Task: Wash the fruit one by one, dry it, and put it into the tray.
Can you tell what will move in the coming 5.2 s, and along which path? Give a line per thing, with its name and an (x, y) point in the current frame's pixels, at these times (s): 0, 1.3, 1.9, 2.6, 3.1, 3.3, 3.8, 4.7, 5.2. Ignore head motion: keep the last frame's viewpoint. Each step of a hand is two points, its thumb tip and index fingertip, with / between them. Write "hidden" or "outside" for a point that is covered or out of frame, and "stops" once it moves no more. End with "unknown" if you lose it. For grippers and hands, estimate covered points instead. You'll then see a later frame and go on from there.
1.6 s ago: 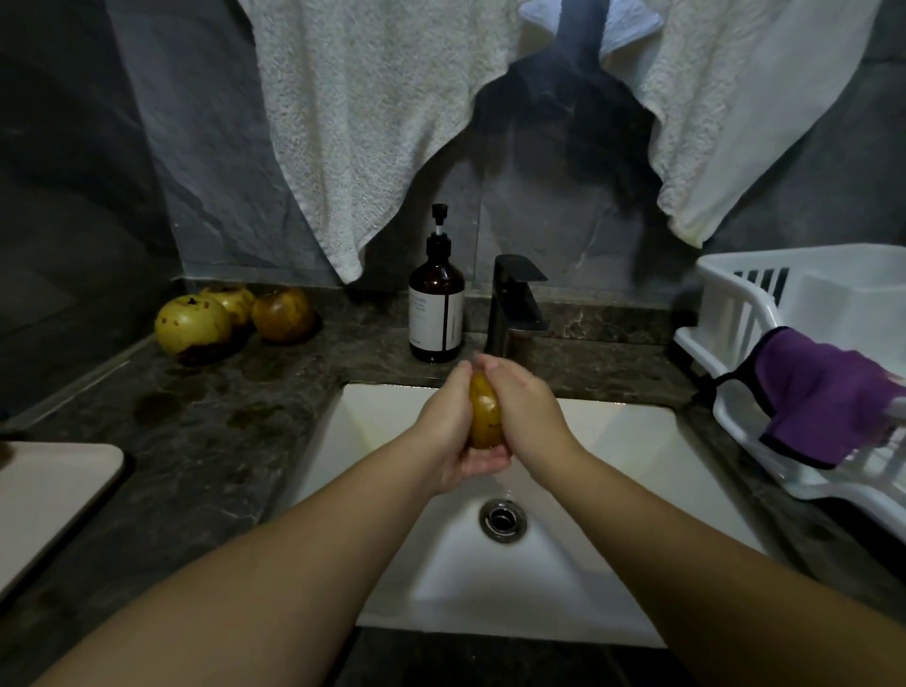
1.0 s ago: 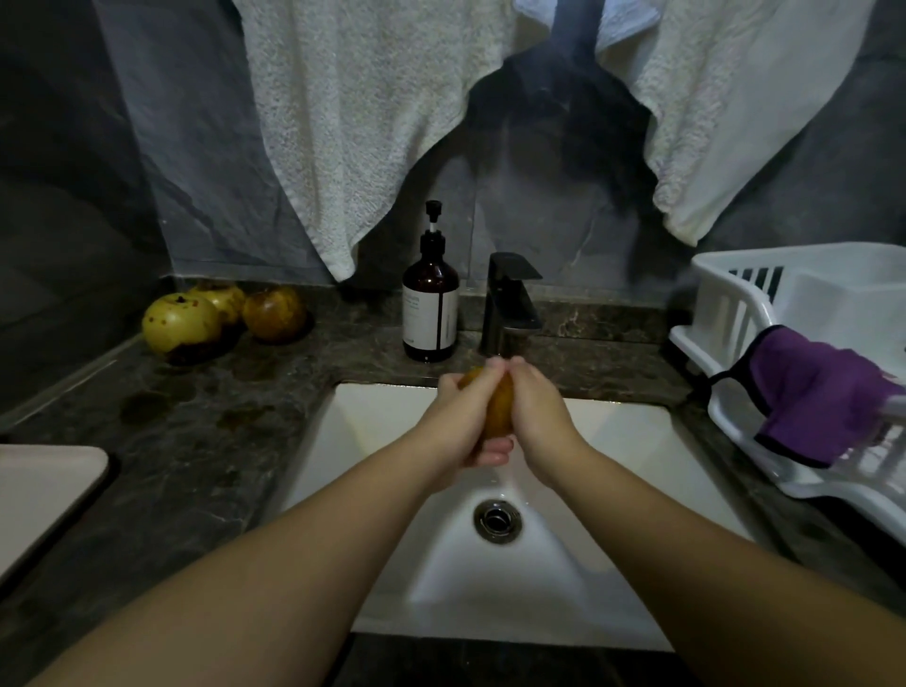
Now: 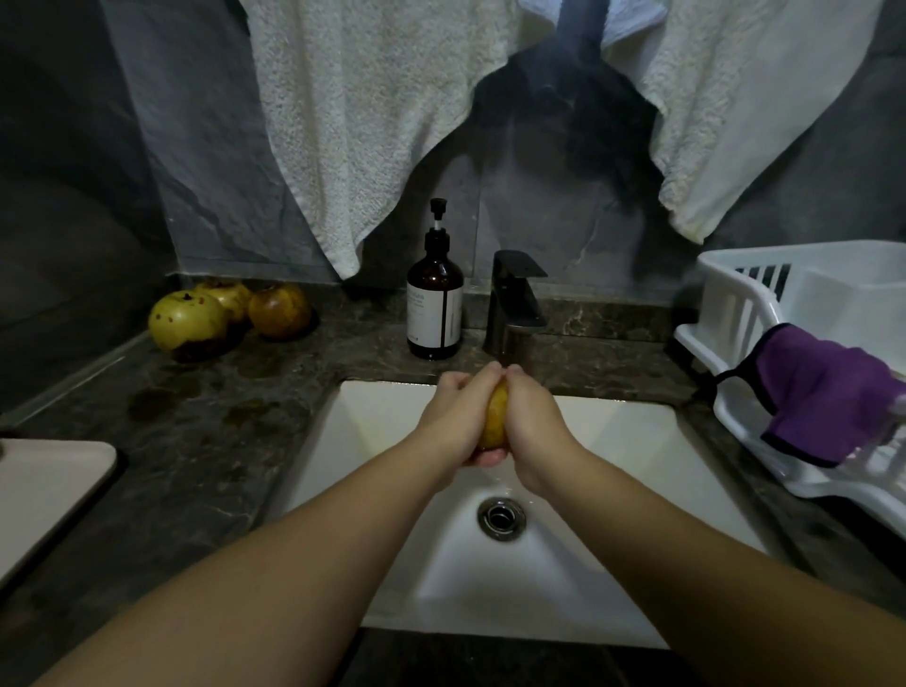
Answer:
orange-yellow pomegranate: (493, 412) (465, 402) (471, 405) (460, 398) (459, 394) (463, 397) (458, 388) (485, 414) (482, 402)
left hand: (497, 356)/(488, 379) (452, 359)/(476, 398) (467, 355)/(491, 395) (448, 352)/(462, 382) (445, 351)/(458, 379) (448, 353)/(463, 382) (436, 354)/(466, 383) (490, 365)/(503, 409) (474, 355)/(496, 394)
right hand: (491, 370)/(476, 375) (474, 376)/(469, 349) (480, 384)/(481, 359) (483, 408)/(470, 385) (486, 407)/(471, 381) (487, 407)/(470, 377) (459, 415)/(468, 359) (476, 390)/(471, 361) (478, 378)/(471, 351)

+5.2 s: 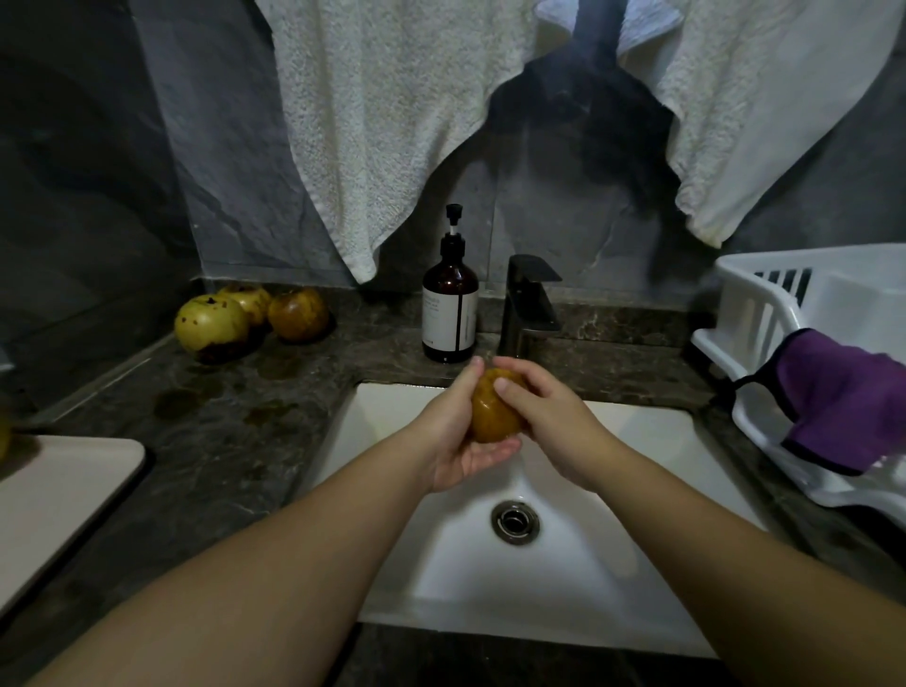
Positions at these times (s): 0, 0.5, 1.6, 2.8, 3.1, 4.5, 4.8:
orange-yellow pomegranate: (497, 405) (500, 401) (501, 416) (527, 399) (522, 390) (544, 416) (537, 422)
left hand: (489, 359)/(510, 398) (485, 356)/(510, 393) (492, 362)/(505, 402) (534, 361)/(522, 372) (524, 350)/(515, 361) (536, 365)/(531, 384) (536, 367)/(537, 393)
right hand: (492, 382)/(486, 355) (486, 389)/(486, 352) (494, 366)/(497, 380) (555, 293)/(546, 297) (531, 298)/(532, 281) (548, 367)/(536, 390) (537, 373)/(530, 383)

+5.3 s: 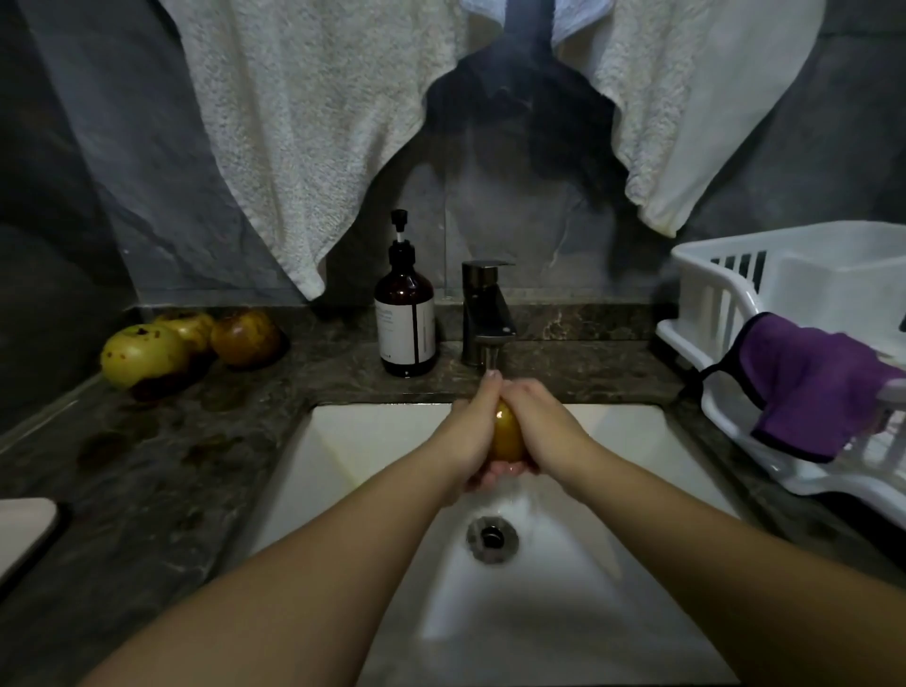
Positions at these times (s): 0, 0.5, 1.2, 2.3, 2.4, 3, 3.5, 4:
orange-yellow pomegranate: (505, 431) (502, 430) (510, 428) (489, 427) (492, 426) (484, 431) (477, 428) (478, 435)
left hand: (496, 368)/(504, 412) (493, 367)/(506, 412) (501, 366)/(504, 397) (482, 366)/(488, 403) (478, 363)/(480, 403) (473, 367)/(491, 403) (466, 368)/(482, 422) (471, 370)/(478, 411)
right hand: (503, 375)/(497, 391) (501, 380)/(497, 396) (507, 370)/(501, 398) (487, 373)/(477, 390) (489, 371)/(478, 391) (478, 376)/(467, 392) stops

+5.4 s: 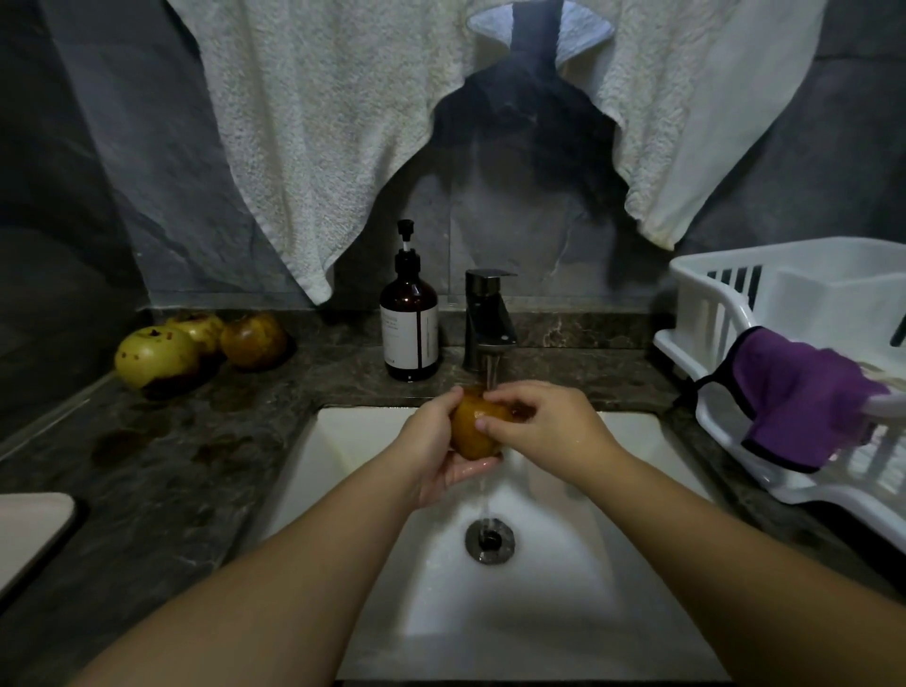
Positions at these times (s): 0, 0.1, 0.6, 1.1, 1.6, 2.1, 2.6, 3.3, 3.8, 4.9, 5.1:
left hand: (468, 390)/(482, 408) (468, 389)/(481, 407) (472, 396)/(489, 415) (483, 385)/(504, 424) (489, 386)/(500, 415) (480, 386)/(490, 405) (482, 386)/(493, 397) (521, 432)/(483, 384) (475, 370)/(489, 415) (481, 372)/(484, 396) (480, 368)/(490, 393)
right hand: (479, 421)/(482, 389) (480, 418)/(488, 386) (478, 422)/(483, 387) (469, 449)/(480, 383) (491, 395)/(489, 391) (502, 396)/(490, 391) (496, 400)/(480, 389) (492, 374)/(491, 398) (481, 381)/(480, 386) (486, 378)/(475, 390) (489, 376)/(477, 390)

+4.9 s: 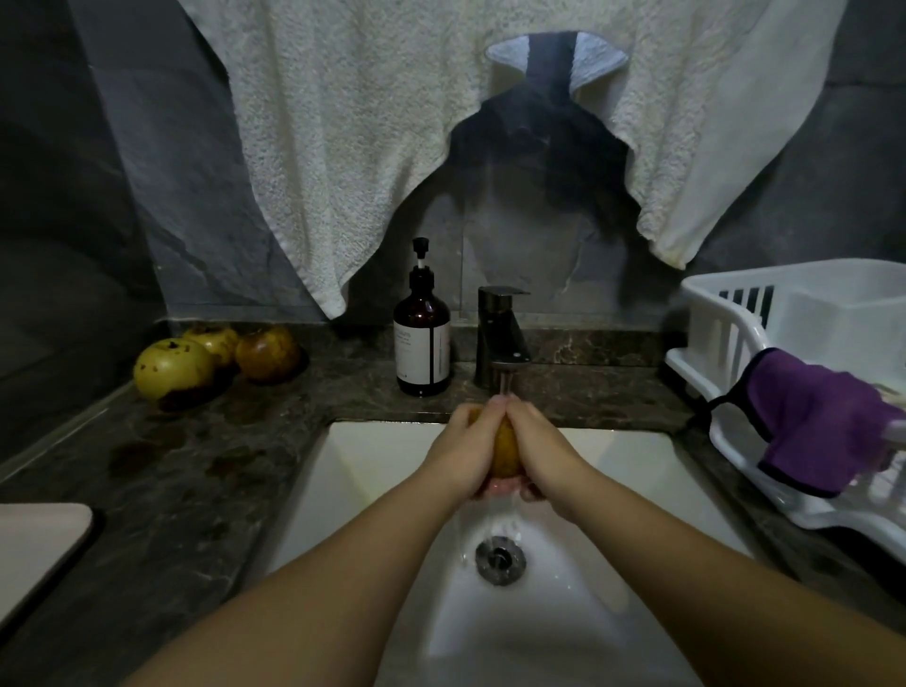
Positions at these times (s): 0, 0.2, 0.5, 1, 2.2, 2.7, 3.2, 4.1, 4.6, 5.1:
orange-yellow pomegranate: (504, 445) (505, 441) (510, 444) (520, 435) (489, 445) (500, 425) (497, 425) (524, 493) (580, 462) (669, 387)
left hand: (494, 389)/(496, 412) (493, 385)/(501, 410) (505, 386)/(504, 407) (514, 380)/(513, 399) (486, 391)/(508, 453) (537, 444)/(490, 397) (526, 446)/(484, 391) (556, 528)/(510, 463) (617, 490)/(554, 422) (734, 405)/(637, 351)
right hand: (499, 395)/(487, 407) (501, 393)/(489, 407) (514, 392)/(501, 415) (526, 382)/(510, 407) (484, 396)/(487, 418) (509, 399)/(506, 408) (517, 316)/(512, 291) (601, 540)/(573, 497) (682, 538)/(618, 470) (802, 405)/(815, 381)

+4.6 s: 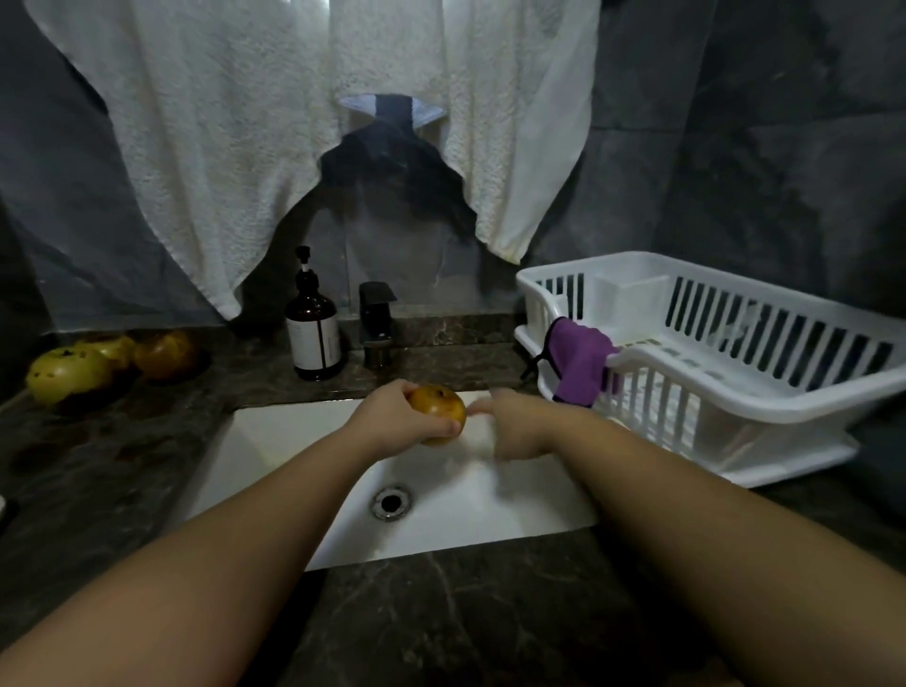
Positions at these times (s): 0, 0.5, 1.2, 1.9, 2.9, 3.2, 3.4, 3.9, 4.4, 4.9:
orange-yellow pomegranate: (436, 412) (484, 348) (426, 366) (345, 412) (345, 418) (348, 410) (351, 412) (351, 407) stops
purple cloth with black trim: (578, 358) (575, 363) (459, 384) (366, 403) (370, 411) stops
left hand: (458, 426)/(420, 387) (510, 353)/(470, 326) (428, 344)/(427, 363) (359, 377)/(371, 394) (351, 368)/(377, 389) (346, 365)/(370, 383) (353, 370)/(378, 387) stops
right hand: (502, 452)/(465, 415) (565, 352)/(580, 336) (446, 338)/(446, 340) (342, 389)/(348, 366) (352, 391)/(355, 365) (354, 389)/(356, 359) (359, 386)/(361, 360) stops

